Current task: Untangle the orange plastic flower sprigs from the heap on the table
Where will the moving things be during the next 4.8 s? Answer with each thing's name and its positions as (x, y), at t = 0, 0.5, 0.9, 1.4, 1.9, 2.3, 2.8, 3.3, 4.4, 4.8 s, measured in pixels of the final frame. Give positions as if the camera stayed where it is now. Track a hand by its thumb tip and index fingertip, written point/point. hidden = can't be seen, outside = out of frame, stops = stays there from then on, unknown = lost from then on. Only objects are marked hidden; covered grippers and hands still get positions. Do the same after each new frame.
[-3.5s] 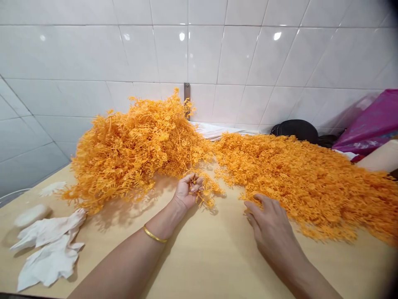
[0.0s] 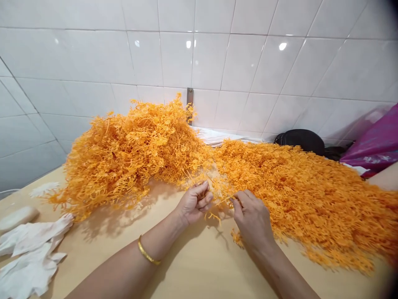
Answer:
orange plastic flower sprig: (216, 202) (209, 198) (203, 198) (208, 201) (202, 203) (212, 205) (206, 204) (208, 207) (197, 202) (194, 199)
left hand: (209, 182)/(208, 191) (201, 182)/(201, 190) (200, 180)/(199, 195) (206, 183)/(212, 188) (203, 185)/(205, 191) (206, 187)/(203, 190) (203, 186)/(204, 191) (222, 205)/(216, 204) (193, 176)/(191, 184) (185, 171)/(186, 179)
right hand: (234, 199)/(233, 206) (254, 184)/(253, 184) (213, 199)/(210, 185) (217, 198)/(215, 196) (211, 206)/(203, 207) (238, 183)/(238, 183) (210, 200)/(212, 194) (216, 194)/(212, 198) (225, 276)/(216, 270) (238, 191)/(231, 182)

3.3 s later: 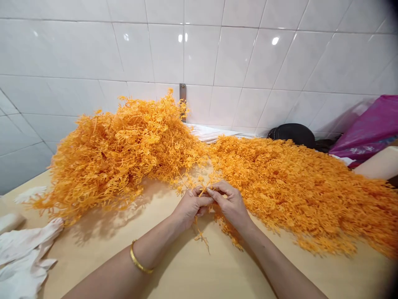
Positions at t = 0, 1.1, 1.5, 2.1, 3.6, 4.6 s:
orange plastic flower sprig: (203, 203) (191, 199) (189, 196) (196, 194) (186, 188) (203, 185)
left hand: (216, 200)/(210, 200) (187, 173)/(184, 181) (178, 169)/(179, 177) (189, 174)/(190, 176) (176, 169)/(178, 175) (193, 174)/(200, 177)
right hand: (210, 190)/(206, 194) (220, 270)/(211, 264) (232, 186)/(225, 178) (205, 202)/(201, 195) (204, 233)/(193, 222) (220, 183)/(213, 183)

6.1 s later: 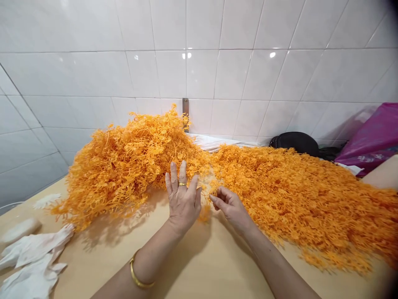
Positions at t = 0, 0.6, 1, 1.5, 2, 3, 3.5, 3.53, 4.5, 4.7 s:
orange plastic flower sprig: (205, 203) (203, 207) (201, 210) (204, 217) (203, 224) (201, 222) (194, 228) (194, 228) (192, 210) (196, 205)
left hand: (200, 187)/(201, 178) (209, 197)/(210, 194) (210, 201)/(205, 204) (210, 197)/(206, 200) (212, 202)/(210, 206) (206, 197)/(203, 201) (199, 189)/(196, 196) (198, 189)/(195, 195) (188, 176)/(190, 185) (191, 178)/(194, 184)
right hand: (212, 196)/(218, 203) (211, 198)/(206, 196) (207, 198)/(206, 196) (209, 193)/(210, 203) (223, 186)/(220, 189) (200, 206)/(205, 212) (226, 187)/(233, 198) (225, 188)/(232, 198) (208, 199)/(207, 205) (212, 195)/(210, 199)

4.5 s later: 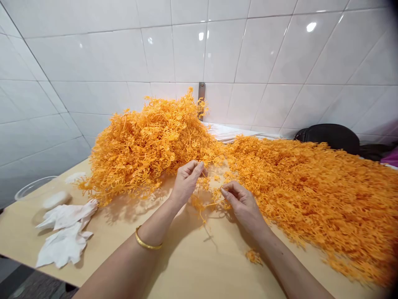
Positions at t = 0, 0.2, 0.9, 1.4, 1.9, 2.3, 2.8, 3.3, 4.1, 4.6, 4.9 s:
orange plastic flower sprig: (207, 199) (212, 195) (225, 190) (212, 196) (231, 198) (229, 197) (227, 200) (222, 202) (222, 207) (228, 207) (226, 210)
left hand: (205, 165)/(206, 175) (207, 167)/(210, 173) (227, 183)/(223, 193) (212, 173)/(212, 172) (232, 190)/(254, 183) (232, 174)/(227, 190) (234, 180)/(235, 186) (227, 180)/(221, 179) (232, 188)/(228, 188) (236, 184)/(229, 185) (239, 185)/(231, 185)
right hand: (224, 191)/(223, 196) (230, 187)/(227, 190) (248, 177)/(237, 178) (217, 199)/(215, 191) (235, 186)/(236, 181) (244, 178)/(247, 170) (241, 186)/(238, 172) (242, 177)/(237, 181) (227, 193)/(231, 201) (241, 178)/(241, 186) (262, 173)/(265, 180)

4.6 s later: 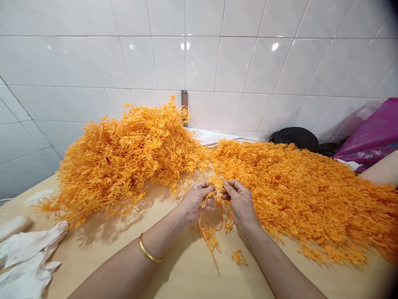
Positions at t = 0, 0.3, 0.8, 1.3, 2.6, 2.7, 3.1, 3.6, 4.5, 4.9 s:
orange plastic flower sprig: (213, 212) (210, 215) (210, 208) (211, 212) (212, 212) (212, 212) (213, 213) (207, 215) (215, 209) (193, 184)
left hand: (218, 188)/(212, 189) (220, 189)/(214, 190) (209, 183)/(203, 188) (209, 185)/(202, 187) (212, 189)/(212, 193) (214, 191)/(210, 197) (222, 191)/(217, 199) (212, 189)/(209, 195) (224, 191)/(220, 196) (205, 144)/(202, 148)
right hand: (223, 182)/(224, 190) (242, 175)/(244, 182) (216, 188)/(218, 191) (211, 195)/(211, 195) (229, 178)/(226, 178) (220, 183)/(218, 185) (223, 180)/(225, 192) (242, 173)/(242, 185) (239, 172)/(243, 184) (244, 233)/(234, 223)

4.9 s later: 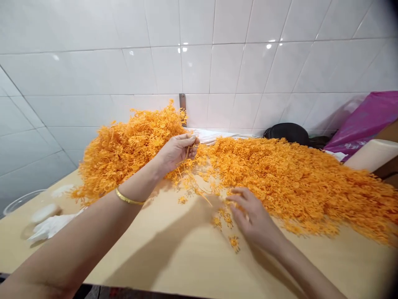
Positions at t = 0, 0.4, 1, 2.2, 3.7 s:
orange plastic flower sprig: (190, 170) (204, 110) (236, 96) (188, 222) (182, 235)
left hand: (198, 138)/(196, 142) (210, 66)/(212, 72) (262, 56)/(259, 71) (187, 259)/(193, 257) outside/(194, 263)
right hand: (232, 208)/(224, 202) (227, 203)/(225, 194) (247, 182)/(222, 187) (207, 235)/(202, 227) (200, 228)/(192, 226)

